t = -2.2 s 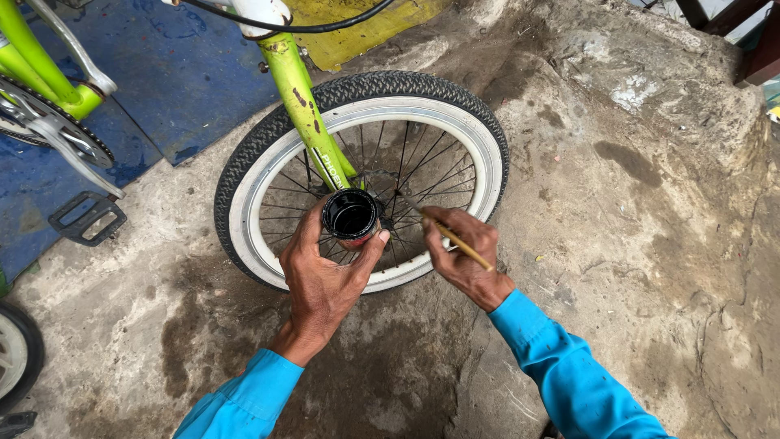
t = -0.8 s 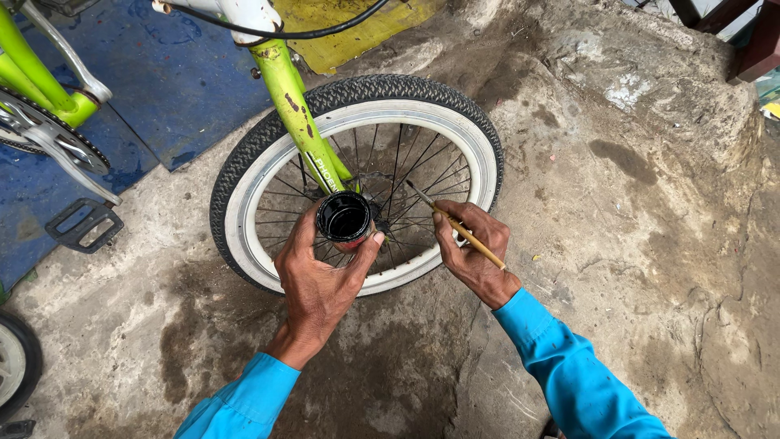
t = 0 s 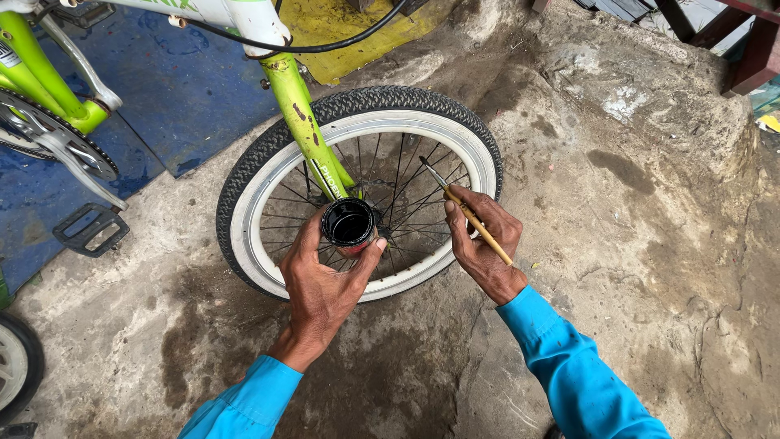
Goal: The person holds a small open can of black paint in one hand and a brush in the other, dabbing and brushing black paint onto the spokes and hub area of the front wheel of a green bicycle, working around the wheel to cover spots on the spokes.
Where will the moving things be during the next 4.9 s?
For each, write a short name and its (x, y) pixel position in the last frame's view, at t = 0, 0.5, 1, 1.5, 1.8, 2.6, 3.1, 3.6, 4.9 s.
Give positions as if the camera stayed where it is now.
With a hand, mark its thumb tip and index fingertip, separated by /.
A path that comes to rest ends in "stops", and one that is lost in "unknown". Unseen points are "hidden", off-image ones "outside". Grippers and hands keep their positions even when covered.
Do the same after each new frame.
small open can of black paint: (349, 227) (351, 226) (352, 226) (354, 225) (371, 234) (411, 257) (410, 258) (407, 256) (388, 248)
wooden-handled paintbrush: (467, 211) (461, 202) (459, 199) (454, 201) (509, 219) (473, 230) (463, 232) (463, 234) (455, 198)
left hand: (377, 243)/(343, 206) (379, 242)/(343, 204) (381, 244)/(345, 204) (383, 243)/(346, 204) (394, 251)/(362, 212) (424, 282)/(399, 234) (423, 282)/(398, 234) (423, 279)/(398, 232) (407, 269)/(375, 234)
right hand: (447, 203)/(450, 186) (445, 195)/(448, 179) (442, 194)/(447, 175) (437, 193)/(436, 178) (484, 204)/(479, 197) (436, 246)/(436, 242) (431, 247)/(430, 240) (430, 243)/(432, 235) (441, 194)/(445, 174)

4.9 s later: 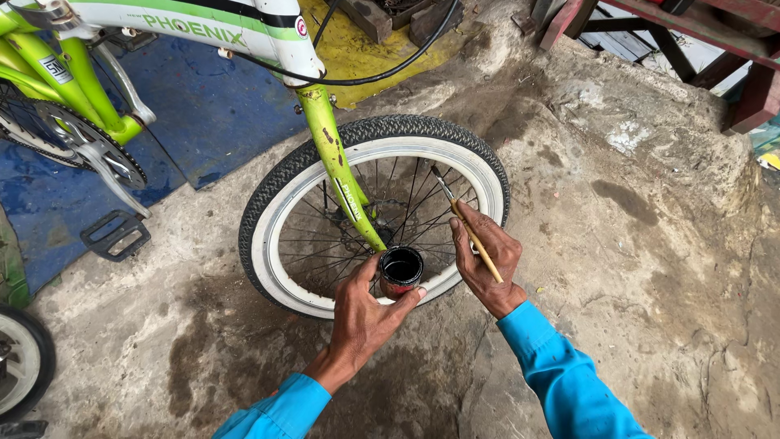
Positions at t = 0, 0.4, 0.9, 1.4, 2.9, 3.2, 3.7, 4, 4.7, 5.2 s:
wooden-handled paintbrush: (467, 226) (468, 220) (466, 219) (463, 227) (462, 231) (479, 245) (450, 225) (459, 221) (447, 231) (452, 232)
left hand: (419, 291)/(389, 256) (419, 291)/(395, 260) (421, 291)/(395, 257) (416, 291)/(390, 255) (407, 290)/(377, 249) stops
right hand: (454, 220)/(458, 202) (455, 216)/(460, 196) (451, 215)/(458, 195) (448, 218)/(451, 204) (451, 225)/(449, 216) (463, 235)/(464, 227) (433, 216)/(434, 207) (442, 211)/(444, 206) (433, 222)/(432, 214) (439, 223)/(441, 215)

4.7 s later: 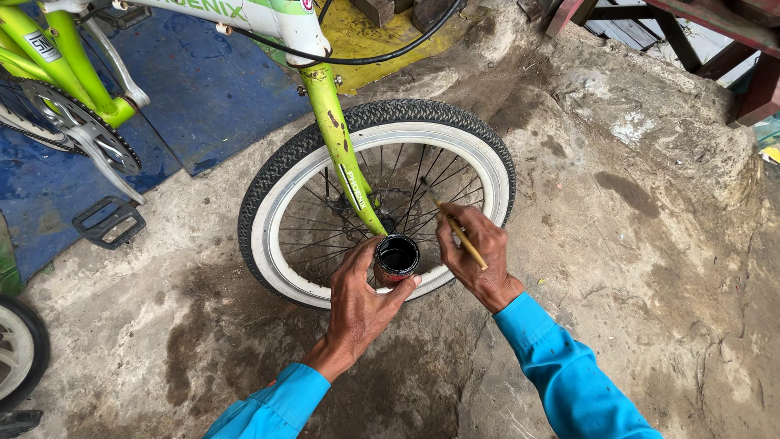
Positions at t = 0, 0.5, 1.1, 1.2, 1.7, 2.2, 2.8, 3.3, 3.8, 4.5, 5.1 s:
small open can of black paint: (395, 259) (395, 258) (394, 258) (395, 258) (394, 258) (390, 262) (377, 266) stops
wooden-handled paintbrush: (455, 224) (459, 225) (464, 209) (463, 206) (462, 207) (473, 227) (447, 242) (436, 235) (438, 239) (448, 238) (453, 228)
left hand: (416, 280)/(385, 239) (415, 280)/(386, 240) (414, 279)/(387, 240) (415, 278)/(387, 239) (414, 279)/(385, 239) (410, 283)/(382, 243) (397, 285)/(370, 245) stops
right hand: (441, 214)/(439, 207) (446, 216)/(448, 207) (449, 202)/(453, 186) (449, 200)/(451, 183) (450, 201)/(453, 183) (458, 216)/(459, 207) (431, 236)/(430, 231) (421, 231)/(420, 222) (423, 234)/(421, 225) (432, 229)/(432, 220) (440, 217)/(437, 211)

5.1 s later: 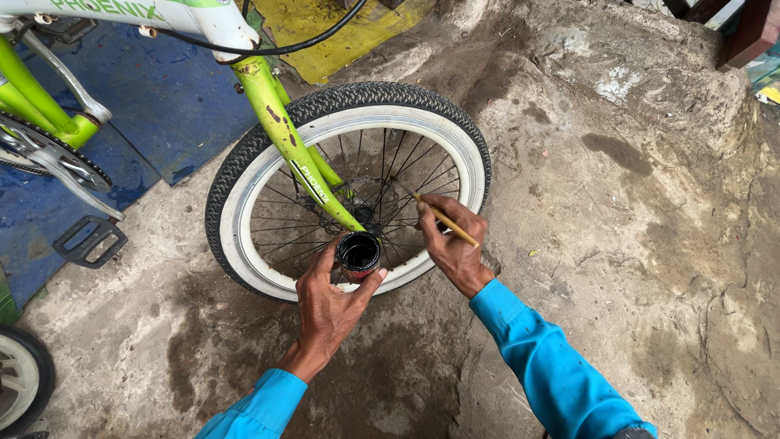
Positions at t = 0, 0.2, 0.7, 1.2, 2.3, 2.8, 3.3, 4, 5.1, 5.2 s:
small open can of black paint: (358, 255) (360, 255) (361, 257) (362, 256) (363, 256) (364, 255) (361, 255) (380, 259) (368, 251) (363, 247)
wooden-handled paintbrush: (435, 212) (433, 216) (421, 215) (413, 218) (414, 217) (423, 215) (447, 204) (446, 235) (446, 250) (459, 253)
left hand: (381, 272)/(353, 237) (382, 273)/(353, 235) (382, 274)/(352, 238) (385, 275)/(354, 237) (384, 274)/(354, 234) (385, 273)/(354, 234) (383, 273)/(354, 236) (396, 279)/(370, 239) (391, 270)/(366, 240) (385, 266)/(362, 243)
right hand: (420, 203)/(417, 197) (418, 209)/(418, 201) (411, 216)/(406, 207) (399, 217)/(396, 210) (400, 215)/(398, 207) (409, 209)/(408, 202) (431, 195)/(432, 189) (420, 240)/(419, 240) (419, 247)/(419, 238) (435, 245)/(432, 235)

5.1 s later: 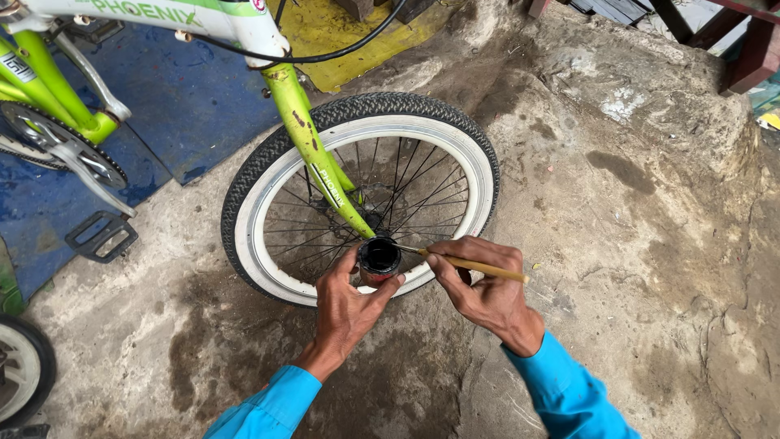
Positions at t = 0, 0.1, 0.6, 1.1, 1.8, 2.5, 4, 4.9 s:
wooden-handled paintbrush: (458, 261) (471, 264) (472, 223) (465, 212) (468, 214) (460, 216) (432, 237) (428, 232)
left hand: (401, 279)/(378, 249) (395, 275)/(373, 252) (392, 274)/(364, 237) (390, 276)/(363, 240) stops
right hand: (432, 257)/(432, 249) (447, 256)/(444, 246) (463, 223)/(472, 203) (455, 215)/(465, 195) (458, 216)/(469, 195) (453, 220)/(459, 199) (422, 234)/(425, 215) (416, 226)/(412, 216)

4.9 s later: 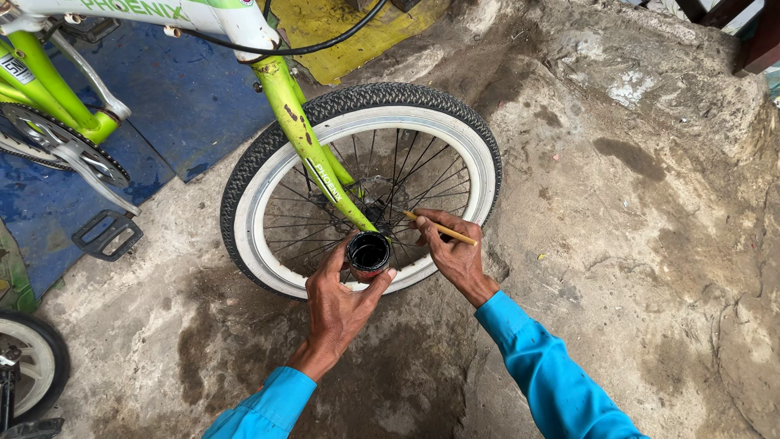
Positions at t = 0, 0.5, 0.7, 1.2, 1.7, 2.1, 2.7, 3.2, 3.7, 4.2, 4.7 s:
wooden-handled paintbrush: (433, 226) (437, 222) (439, 221) (432, 223) (454, 236) (415, 224) (402, 223) (403, 222) (411, 224) (460, 227) (447, 210)
right hand: (420, 220)/(416, 210) (425, 217)/(421, 208) (433, 215)/(430, 204) (423, 221)/(424, 208) (444, 225)/(441, 219) (403, 220)/(401, 215) (389, 219)/(389, 212) (393, 217)/(391, 210) (398, 214)/(397, 211) (444, 209)/(441, 206) (436, 203)/(436, 197)

